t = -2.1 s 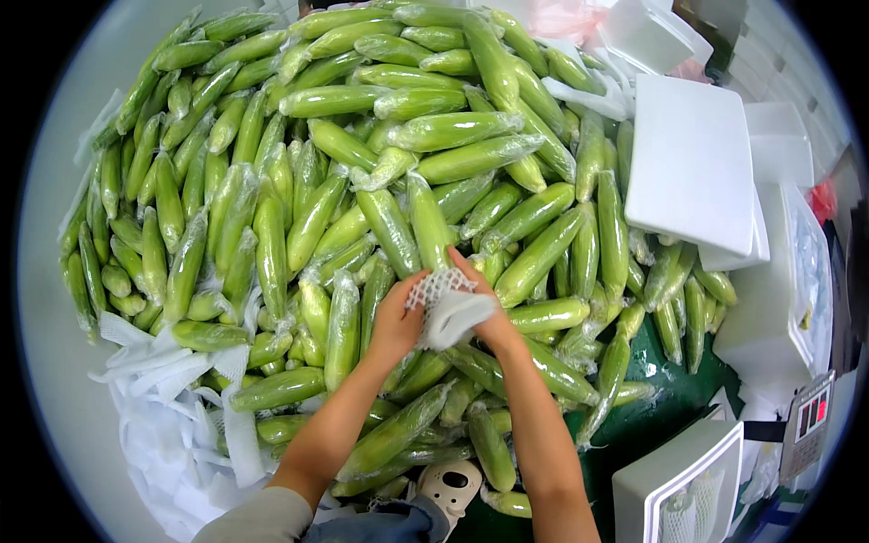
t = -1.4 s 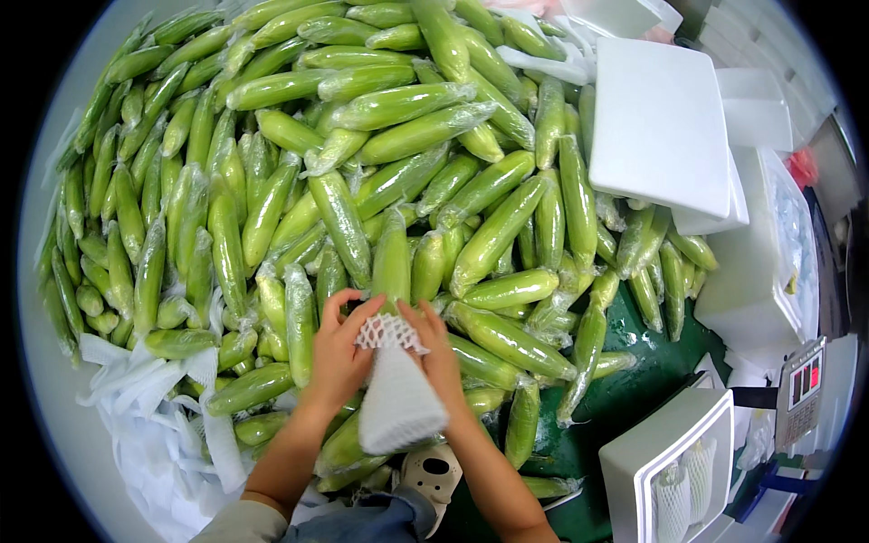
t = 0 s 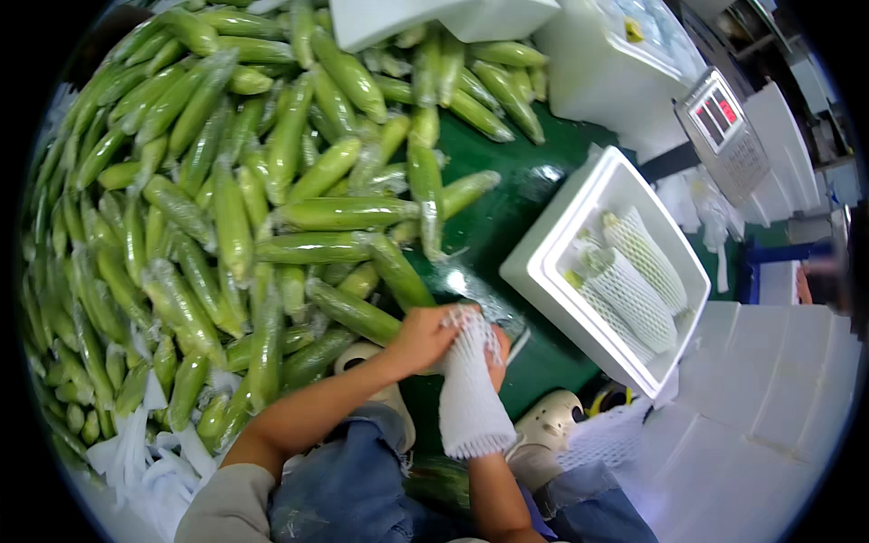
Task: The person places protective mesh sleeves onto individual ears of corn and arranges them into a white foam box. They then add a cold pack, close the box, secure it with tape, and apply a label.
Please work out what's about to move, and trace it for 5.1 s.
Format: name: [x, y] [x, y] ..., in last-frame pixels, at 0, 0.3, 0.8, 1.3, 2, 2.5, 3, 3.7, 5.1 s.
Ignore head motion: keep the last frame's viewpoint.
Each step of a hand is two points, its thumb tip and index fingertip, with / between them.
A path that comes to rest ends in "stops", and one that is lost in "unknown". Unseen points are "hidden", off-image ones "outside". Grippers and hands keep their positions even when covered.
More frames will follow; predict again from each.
plastic-wrapped ear of corn: [468, 364] [509, 314] [455, 368] [657, 365] [647, 341] [636, 324] stops
white foam mesh sleeve: [472, 387] [504, 311] [481, 361] [655, 368] [651, 343] [638, 324] stops
plastic-wrapped ear of corn: [472, 349] [472, 349] [472, 349] [472, 349] [472, 349] [472, 349] [472, 349] [485, 329] [450, 268]
left hand: [457, 320]/[470, 311] [479, 281]/[477, 287] [468, 328]/[497, 339] [602, 421]/[642, 339] [621, 340]/[653, 351] [640, 301]/[655, 287] [639, 302]/[659, 254] [457, 365]/[493, 347] [540, 163]/[546, 151]
right hand: [477, 342]/[478, 329] [512, 301]/[507, 297] [530, 358]/[550, 306] [646, 413]/[645, 370] [659, 333]/[678, 288] [639, 305]/[651, 275] [643, 285]/[663, 256] [661, 410]/[672, 395] [690, 220]/[707, 181]

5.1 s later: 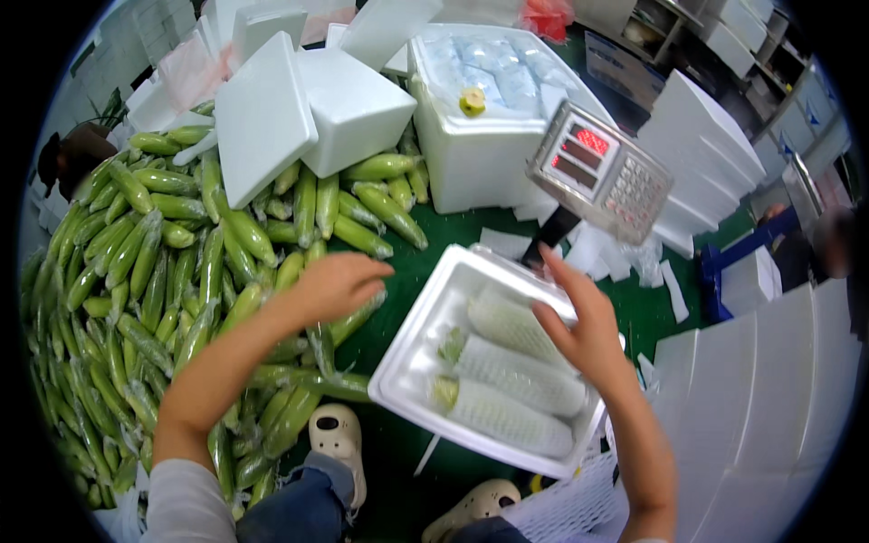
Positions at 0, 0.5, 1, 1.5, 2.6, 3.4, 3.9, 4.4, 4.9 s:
partly eaten green apple: [471, 102] [488, 86] [601, 173] hidden [606, 257] [443, 533] [549, 410] [533, 376] [568, 394]
pale blue cold pack: hidden hidden hidden [481, 76] [346, 208] outside [491, 334] [476, 325] [500, 328]
thin white foam sheet: hidden [467, 105] [487, 132] [471, 129] [438, 222] stops
left hand: [376, 290]/[385, 275] [387, 220]/[399, 202] [460, 104]/[478, 104] [464, 101]/[485, 98] [317, 198]/[358, 185] [381, 465]/[423, 445] [461, 332]/[467, 291] [443, 335]/[468, 298] [486, 347]/[507, 324]
right hand: [542, 302]/[551, 253] [493, 102]/[495, 71] [636, 178]/[582, 159] [617, 214]/[495, 221] [645, 256]/[577, 241] outside/[425, 506] [558, 424]/[548, 385] [535, 398]/[546, 356] [572, 401]/[570, 368]

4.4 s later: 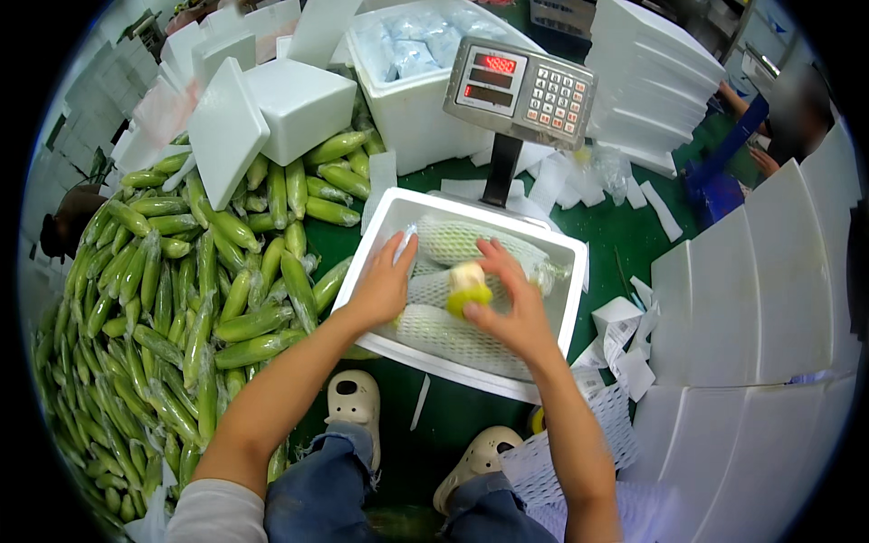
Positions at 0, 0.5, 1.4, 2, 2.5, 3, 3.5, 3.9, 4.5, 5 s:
partly eaten green apple: [468, 291] [524, 312] [606, 308] [502, 502] [547, 512] [533, 358] [549, 348] [558, 343] [570, 335] [586, 338]
pale blue cold pack: [405, 251] [404, 241] [384, 279] stops
left hand: [397, 278]/[412, 239] [430, 277]/[446, 251] [531, 325]/[551, 294] [424, 411]/[442, 392] [410, 395]/[425, 371] [396, 373]/[405, 347] [394, 372]/[401, 346] [387, 369]/[396, 342] [521, 314]/[535, 278] [472, 350]/[492, 315]
right hand: [469, 309]/[480, 269] [524, 316]/[523, 286] [635, 328]/[588, 284] [517, 487]/[525, 479] [537, 526]/[543, 489] [543, 385]/[529, 320] outside/[553, 518] outside/[567, 511] [585, 352]/[573, 315] [612, 353]/[584, 319]

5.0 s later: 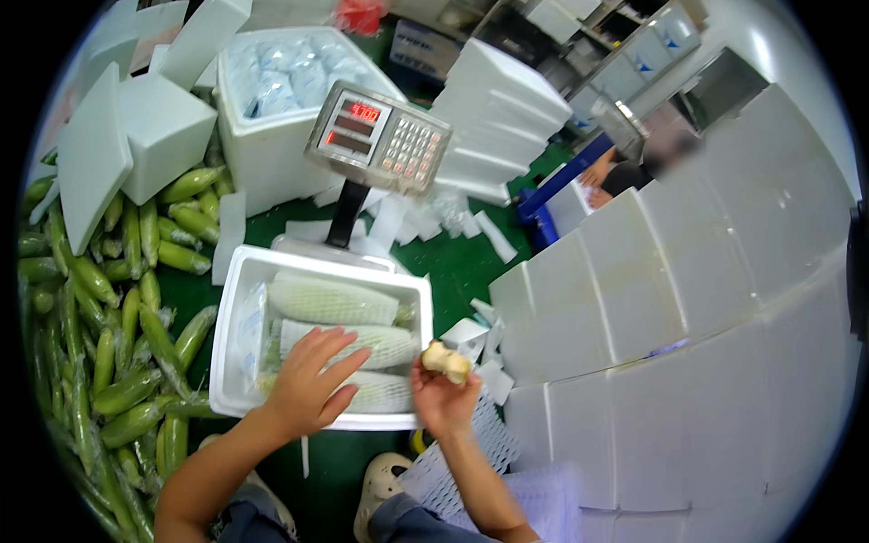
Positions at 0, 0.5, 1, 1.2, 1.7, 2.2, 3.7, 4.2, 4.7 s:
partly eaten green apple: [445, 361] [453, 376] [489, 437] [489, 394] [474, 394] [453, 412] outside [388, 374] [386, 396]
left hand: [351, 391]/[365, 357] [254, 420]/[254, 392] [254, 431]/[253, 405] [245, 434]/[245, 407] [245, 431]/[245, 405] [246, 430]/[246, 404] [242, 426]/[236, 396] unknown
right hand: [472, 370]/[439, 346] [478, 360]/[417, 340] [552, 428]/[456, 393] [538, 401]/[451, 357] [504, 375]/[445, 381] [514, 395]/[415, 389] [486, 516]/outside [427, 371]/[365, 352] [373, 434]/[407, 348]

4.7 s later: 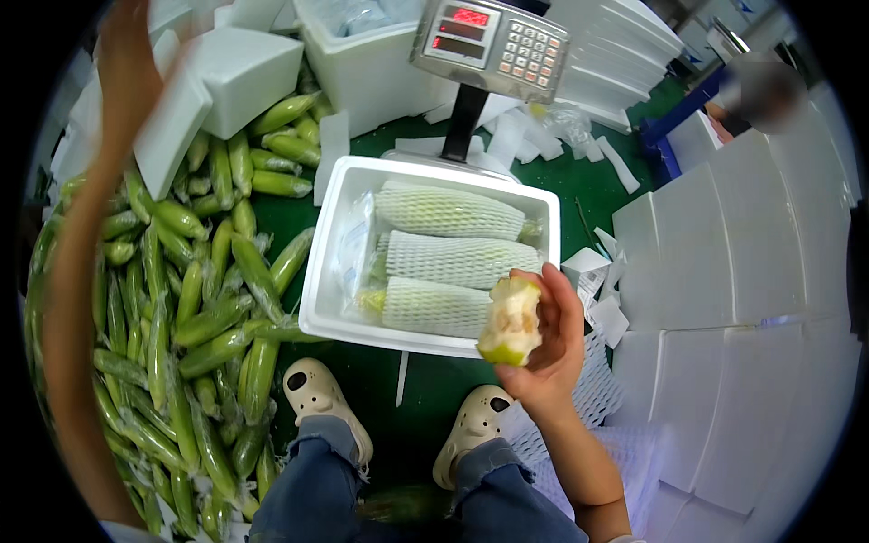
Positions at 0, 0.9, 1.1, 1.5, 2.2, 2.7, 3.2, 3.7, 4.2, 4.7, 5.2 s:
partly eaten green apple: [512, 320] [541, 367] [554, 382] [549, 354] [540, 309] [545, 329] hidden hidden hidden [632, 315] hidden
right hand: [490, 366]/[542, 265] [605, 369]/[503, 326] [621, 380]/[497, 330] outside/[487, 542] [574, 325]/[528, 279] [579, 348]/[512, 292] outside/[405, 514] outside/[434, 538] outside [685, 364]/[627, 280] unknown

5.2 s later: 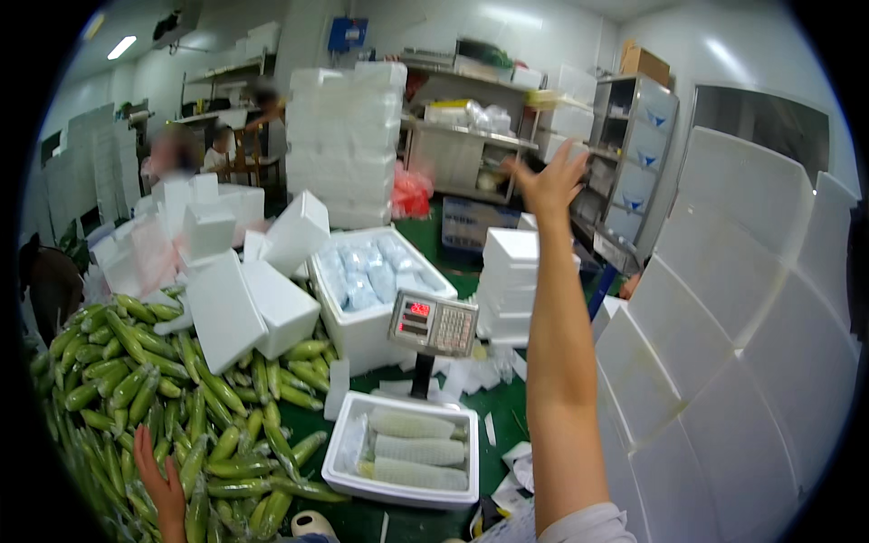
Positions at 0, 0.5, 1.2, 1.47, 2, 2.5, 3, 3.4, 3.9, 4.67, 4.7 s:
white foam box lid: [224, 310] [224, 310] [224, 310] [224, 310] [224, 310] [232, 315] [216, 283] [397, 441] [407, 443] [423, 440] [423, 440]
white foam mesh sleeve: [513, 532] [513, 532] [513, 532] [513, 532] [513, 532] [513, 532] [513, 532] [513, 532] [513, 532] [542, 536] [543, 539]
left hand: [159, 463]/[143, 432] [181, 483]/[163, 453] [254, 529]/[276, 532] outside [269, 530]/[273, 531] [226, 344]/[235, 361] [205, 355]/[213, 349] [296, 432]/[295, 417] [335, 427]/[331, 427] [436, 452]/[447, 426] [436, 452]/[447, 426]
right hand: [523, 167]/[586, 151] [619, 303]/[641, 272] outside/[513, 539] outside outside outside [511, 542]/outside [524, 471]/[508, 457] [453, 465]/[473, 440] [523, 530]/[529, 530] [524, 532]/[531, 530]

